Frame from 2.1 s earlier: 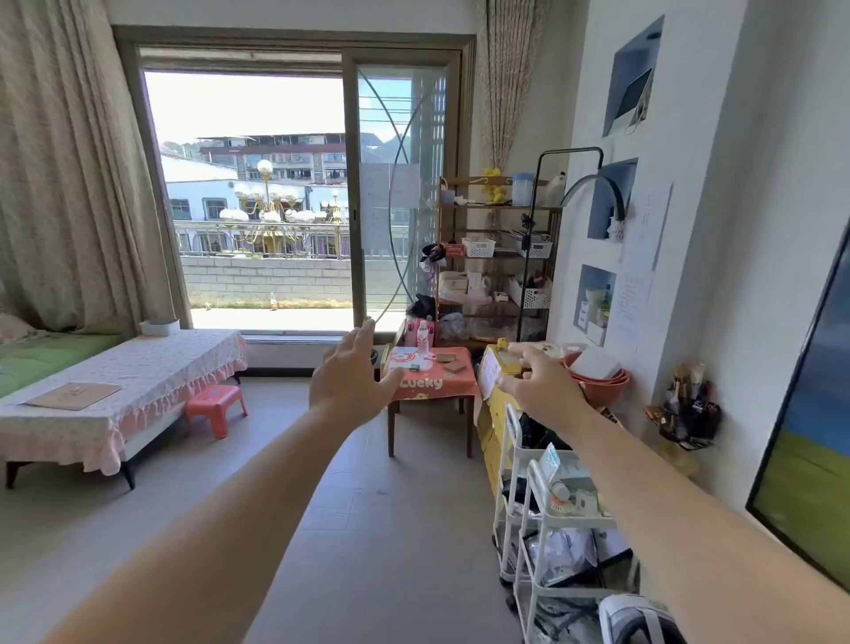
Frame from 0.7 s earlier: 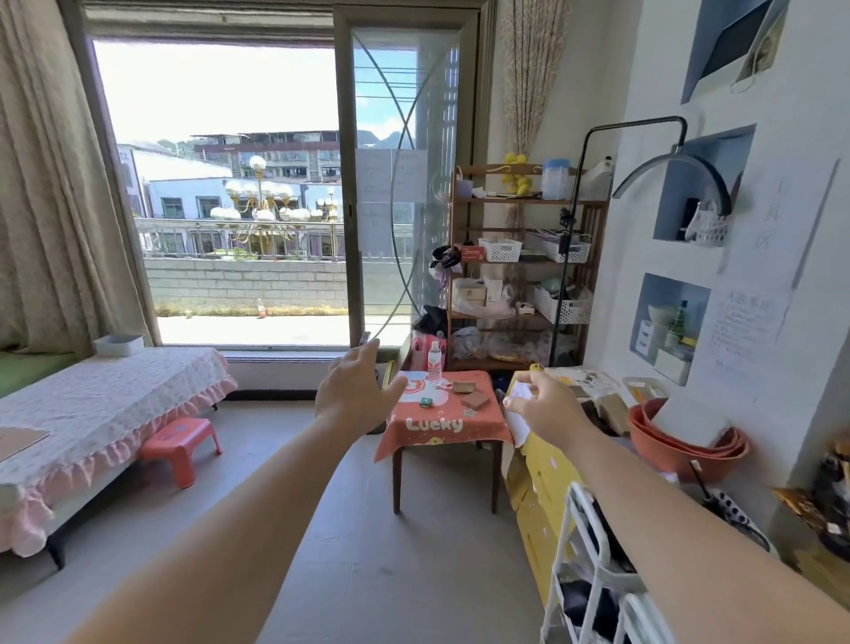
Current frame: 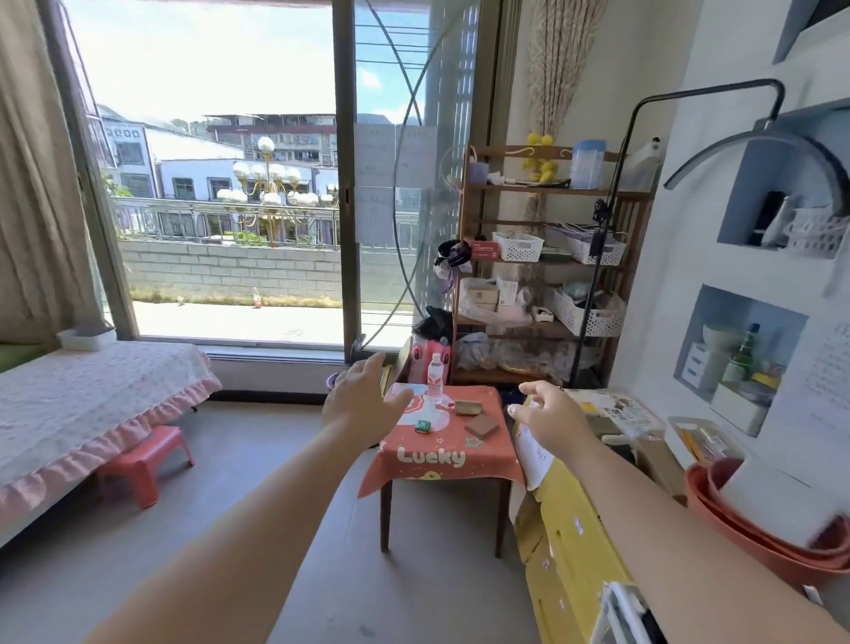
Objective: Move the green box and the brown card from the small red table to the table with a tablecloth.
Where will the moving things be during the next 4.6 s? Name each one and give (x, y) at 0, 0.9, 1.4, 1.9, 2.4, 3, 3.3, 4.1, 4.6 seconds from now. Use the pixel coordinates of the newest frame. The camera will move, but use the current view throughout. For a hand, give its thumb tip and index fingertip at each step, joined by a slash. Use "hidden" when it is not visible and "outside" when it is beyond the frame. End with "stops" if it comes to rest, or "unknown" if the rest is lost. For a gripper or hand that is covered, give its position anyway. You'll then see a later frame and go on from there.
left hand: (409, 385)/(381, 348) (398, 342)/(381, 329) (421, 334)/(409, 328) (427, 349)/(415, 344) (419, 348)/(409, 347) (419, 380)/(409, 382) (421, 396)/(411, 399) (424, 420)/(415, 423) (430, 419)/(421, 417)
right hand: (511, 403)/(517, 382) (456, 353)/(464, 348) (471, 343)/(476, 342) (476, 358)/(480, 358) (467, 357)/(471, 359) (467, 388)/(474, 391) (475, 403)/(488, 403) (471, 418)/(495, 429) (471, 418)/(490, 427)

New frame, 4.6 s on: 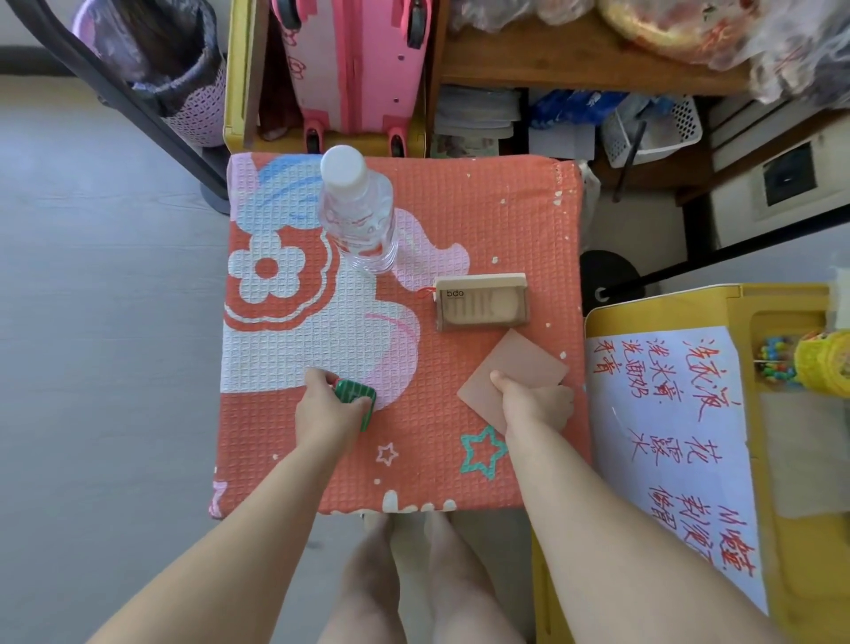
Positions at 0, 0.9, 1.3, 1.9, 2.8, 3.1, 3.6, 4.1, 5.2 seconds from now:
small green striped box: (352, 402) (339, 319) (23, 220) hidden hidden hidden hidden hidden hidden
brown card: (513, 381) (500, 303) (340, 172) hidden hidden hidden hidden hidden hidden
left hand: (364, 394)/(335, 381) (360, 296)/(320, 279) (28, 163)/outside unknown
right hand: (495, 371)/(546, 391) (498, 285)/(526, 272) (325, 121)/(377, 102) unknown

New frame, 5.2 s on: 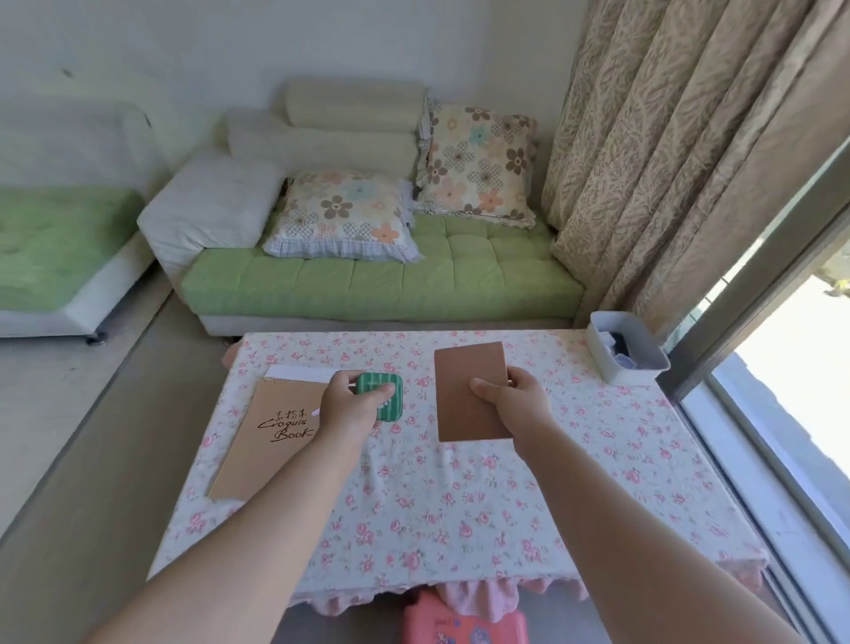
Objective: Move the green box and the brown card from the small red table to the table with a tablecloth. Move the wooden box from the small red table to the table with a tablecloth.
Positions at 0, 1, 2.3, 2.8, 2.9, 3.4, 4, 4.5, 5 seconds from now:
small green striped box: (380, 396) (381, 365) (372, 422) (372, 422) (370, 422) (362, 414) stops
brown card: (473, 392) (435, 349) (420, 412) (423, 416) (422, 417) (407, 407) stops
left hand: (388, 387)/(371, 380) (387, 357)/(376, 355) (376, 415)/(366, 415) (374, 415)/(358, 414) (372, 413)/(356, 412) (385, 390)/(373, 395) (405, 355)/(391, 356) (442, 353)/(434, 351) (637, 569)/(631, 556)
right hand: (472, 384)/(481, 374) (437, 349)/(444, 345) (423, 412)/(426, 408) (427, 412)/(440, 412) (428, 415)/(441, 412) (433, 393)/(438, 391) (456, 367)/(459, 360) (503, 396)/(511, 392) outside

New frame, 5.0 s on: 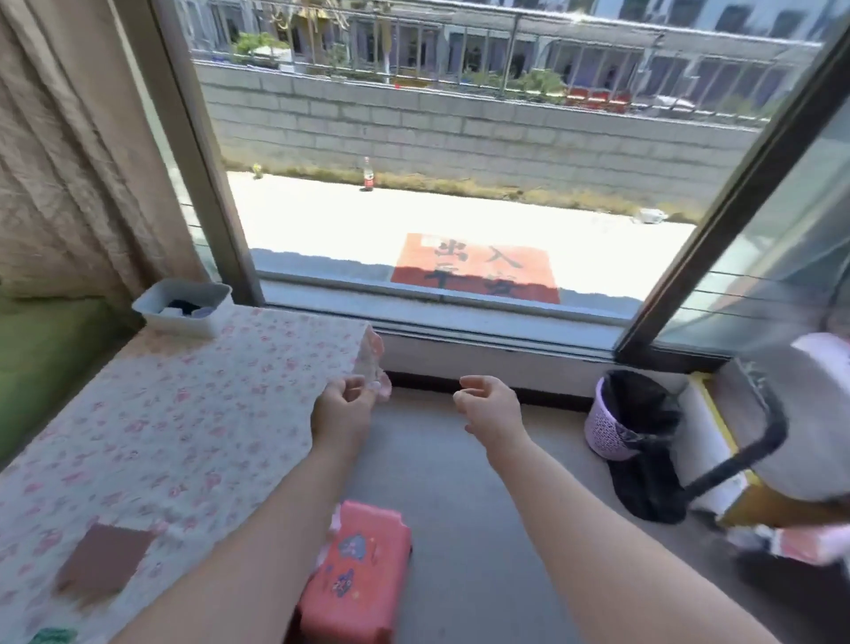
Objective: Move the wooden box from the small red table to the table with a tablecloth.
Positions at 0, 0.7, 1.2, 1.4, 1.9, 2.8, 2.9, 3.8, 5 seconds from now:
left hand: (373, 381)/(366, 380) outside outside outside outside outside outside outside outside
right hand: (458, 395)/(457, 382) outside outside unknown

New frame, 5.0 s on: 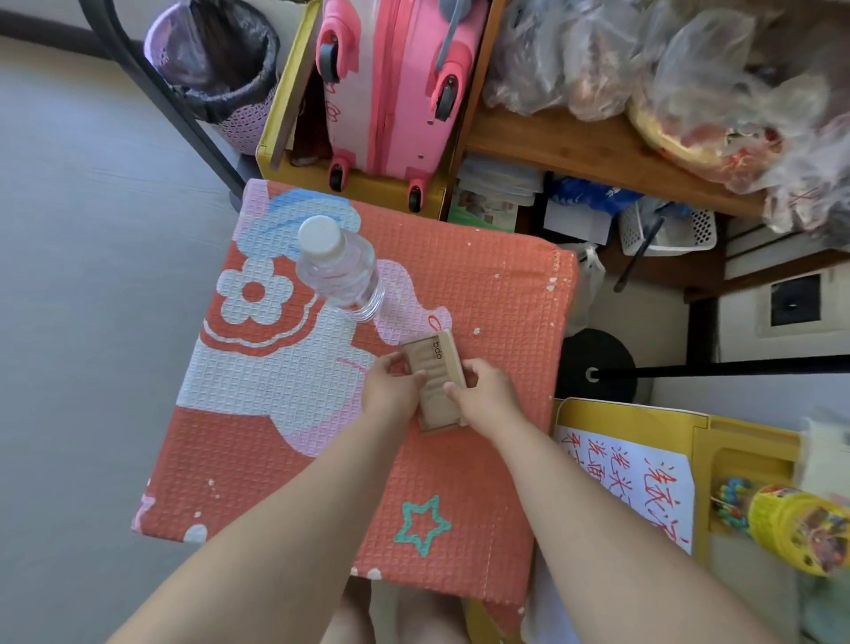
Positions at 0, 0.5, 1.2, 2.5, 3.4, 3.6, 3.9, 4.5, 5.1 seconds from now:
wooden box with red loop: (436, 381) (384, 392) outside outside outside outside outside outside outside
left hand: (427, 374)/(409, 356) (363, 396)/(341, 364) outside unknown
right hand: (446, 384)/(453, 366) (395, 404)/(398, 374) outside unknown

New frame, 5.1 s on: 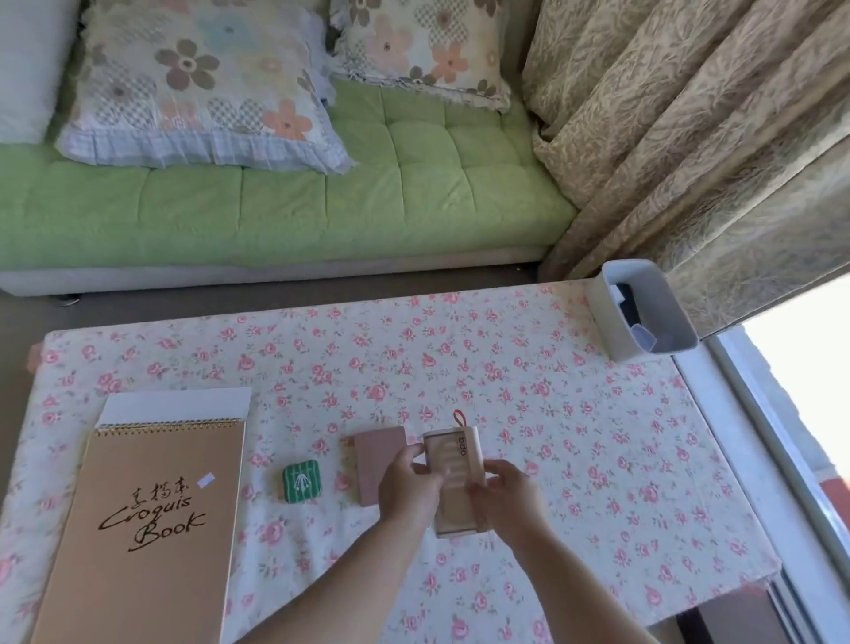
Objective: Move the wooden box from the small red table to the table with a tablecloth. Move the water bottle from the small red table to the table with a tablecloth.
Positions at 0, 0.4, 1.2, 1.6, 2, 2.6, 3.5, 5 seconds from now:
wooden box with red loop: (457, 481) (454, 447) (445, 450) (457, 457) (457, 457) (457, 457) hidden hidden
left hand: (445, 464)/(428, 443) (446, 438)/(433, 425) (443, 454)/(426, 439) (467, 436)/(443, 422) (530, 465)/(496, 437) (736, 611)/(702, 527) unknown
right hand: (472, 483)/(472, 466) (468, 445)/(466, 434) (462, 459)/(462, 438) (493, 440)/(490, 419) (572, 467)/(562, 432) outside/(797, 607) unknown

